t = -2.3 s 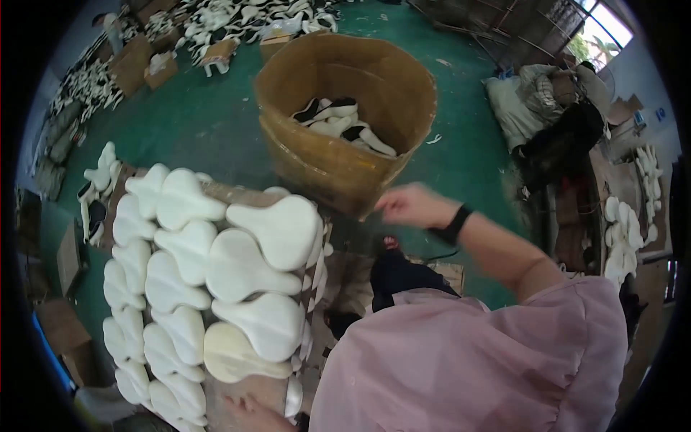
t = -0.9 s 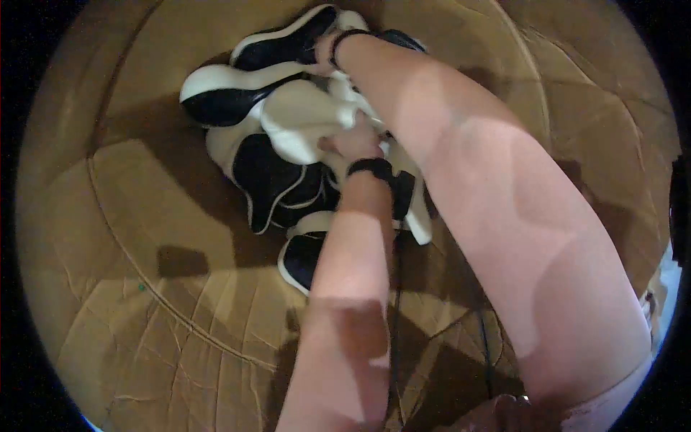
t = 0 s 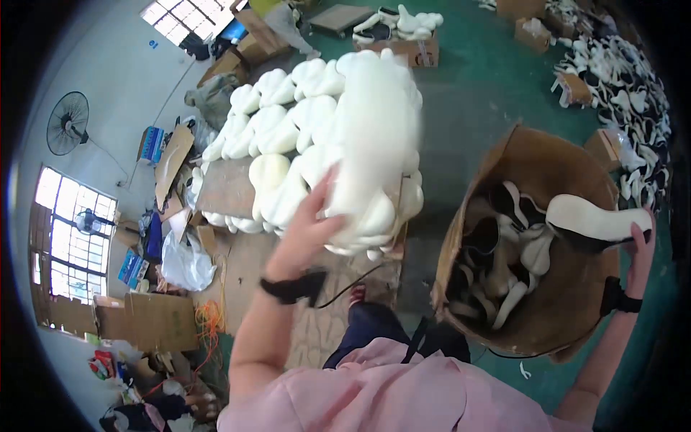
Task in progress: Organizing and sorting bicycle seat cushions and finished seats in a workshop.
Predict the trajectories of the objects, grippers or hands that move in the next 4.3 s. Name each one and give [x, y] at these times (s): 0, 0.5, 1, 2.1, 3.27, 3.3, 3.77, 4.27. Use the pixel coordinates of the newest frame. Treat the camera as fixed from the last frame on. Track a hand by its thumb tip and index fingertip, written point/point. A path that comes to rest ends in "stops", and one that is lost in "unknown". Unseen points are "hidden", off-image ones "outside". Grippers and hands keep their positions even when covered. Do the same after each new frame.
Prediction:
white foam bicycle seat: [373, 135] [243, 193] [219, 222] [238, 201] stops
cream foam bicycle seat: [594, 221] [512, 199] [363, 171] [234, 177] [226, 183] stops
white foam seat with black base: [485, 236] [485, 236] [485, 236] [485, 236] [485, 236] [485, 236] [485, 236] [506, 255]
left hand: [344, 222]/[336, 172] [236, 221]/[228, 204] [206, 206]/[217, 200] [218, 197]/[229, 199] [211, 200]/[210, 185] [210, 202]/[208, 186] [400, 217]/[439, 189] [493, 236]/[489, 233]
right hand: [637, 228]/[639, 214] [559, 289]/[557, 265] [390, 223]/[393, 210] [212, 216]/[216, 201] [307, 318]/[316, 307] [327, 341]/[337, 333] unknown

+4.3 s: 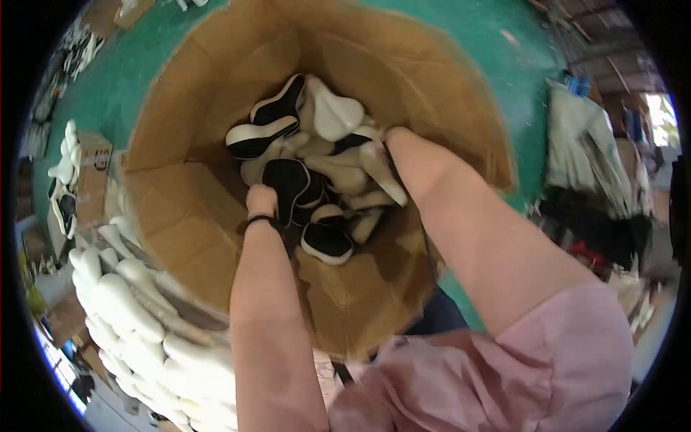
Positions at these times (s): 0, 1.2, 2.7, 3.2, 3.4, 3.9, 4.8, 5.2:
white foam seat with black base: [285, 184] [175, 247] outside outside outside outside outside outside
white foam seat with black base: hidden [348, 101] outside outside outside outside outside outside
left hand: [257, 204]/[253, 206] [191, 286]/[216, 234] outside outside outside outside outside outside
right hand: [364, 165]/[364, 156] [396, 128]/[365, 136] outside outside outside outside outside outside

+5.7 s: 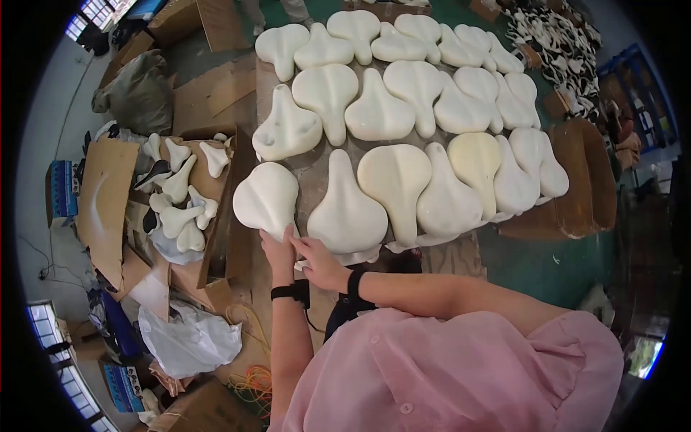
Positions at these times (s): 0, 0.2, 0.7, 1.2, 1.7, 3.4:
large open cardboard box: [572, 181] [572, 181] [572, 181] [572, 181] [572, 181] [581, 217]
white foam seat with black base: [267, 199] [279, 192] [287, 188] [311, 191] hidden hidden
left hand: [288, 226]/[269, 222] [300, 230]/[265, 222] [299, 230]/[274, 214] [295, 271]/[276, 252] [494, 245]/[487, 254] [646, 216]/[647, 215]
right hand: [305, 269]/[291, 240] [346, 246]/[332, 225] [394, 248]/[386, 231] [538, 233]/[540, 226] [567, 285]/[571, 279] [553, 281]/[552, 275]

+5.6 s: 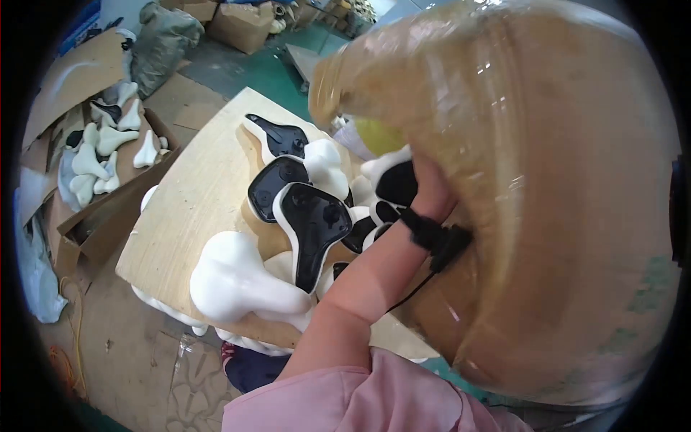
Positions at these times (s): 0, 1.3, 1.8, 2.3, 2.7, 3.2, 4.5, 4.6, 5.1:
large open cardboard box: [507, 205] [562, 332] [560, 368] [543, 398] [491, 386] [485, 372] [503, 345] [507, 345] [501, 342]

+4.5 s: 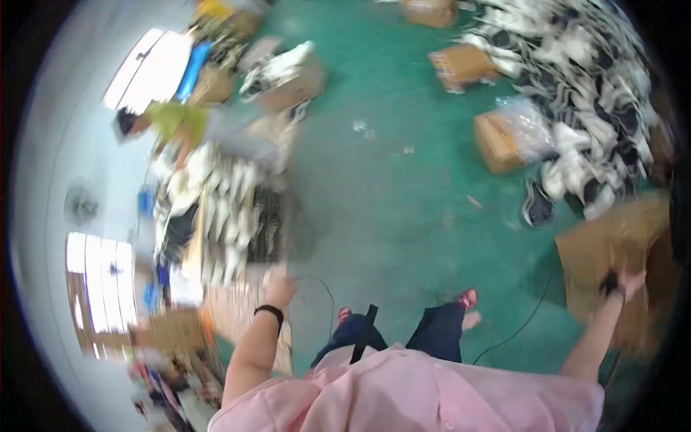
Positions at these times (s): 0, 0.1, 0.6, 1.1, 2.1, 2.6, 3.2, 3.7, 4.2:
large open cardboard box: [615, 275] [622, 279] [601, 270] stops
white foam seat with black base: [185, 226] [185, 226] [185, 226] [185, 226] [179, 241] [182, 225] [192, 221] [190, 213] [190, 209]
white foam seat with black base: [172, 248] [172, 248] [172, 248] [172, 248] [176, 243] [180, 244] [193, 250] stops
white foam seat with gray spots: hidden hidden hidden hidden [185, 211] [185, 211] [185, 211] [195, 204] [171, 207]
left hand: [297, 284]/[295, 278] [279, 313]/[277, 308] [274, 373]/[276, 370] [205, 332]/[208, 328] [179, 253]/[172, 240] [179, 255]/[173, 244] [175, 235]/[174, 228] [195, 198]/[194, 192] [170, 207]/[160, 195]
right hand: [643, 267]/[636, 264] [615, 265]/[608, 260] [299, 281]/[302, 283] [216, 241]/[216, 243] [190, 237]/[193, 237] [199, 235]/[191, 228] [209, 247]/[203, 232] [206, 240]/[199, 224] [204, 235]/[198, 219]

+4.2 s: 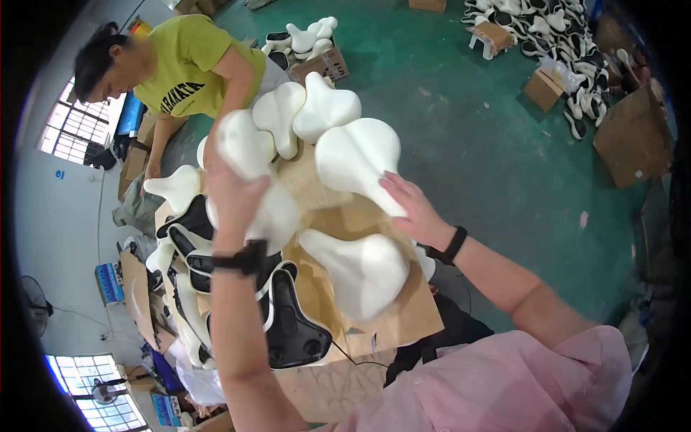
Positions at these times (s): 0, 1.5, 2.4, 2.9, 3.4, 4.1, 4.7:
white foam seat with black base: [358, 159] [341, 168] stops
white foam seat with black base: [362, 272] [389, 314] [357, 337] [357, 337] [388, 308] [397, 306] [408, 299]
white foam seat with gray spots: [257, 184] [201, 366] [188, 299] [199, 306] stops
white foam seat with black base: [294, 327] [294, 327] [294, 327] [299, 324] [297, 340] [327, 276] [329, 295]
white foam seat with black base: [246, 317] [246, 317] [246, 317] [246, 317] [246, 317] [246, 317] [264, 316]
left hand: [259, 178]/[225, 148] [195, 372]/[178, 356] [193, 298]/[165, 268] [287, 305]/[275, 274] [286, 335]/[285, 309] [339, 320]/[312, 297] [312, 319]/[309, 296]
right hand: [399, 217]/[383, 181] [386, 263]/[399, 252] [269, 277]/[283, 253] [435, 303]/[440, 281] [387, 290]/[397, 261] [405, 289]/[413, 262] [412, 286]/[421, 262]

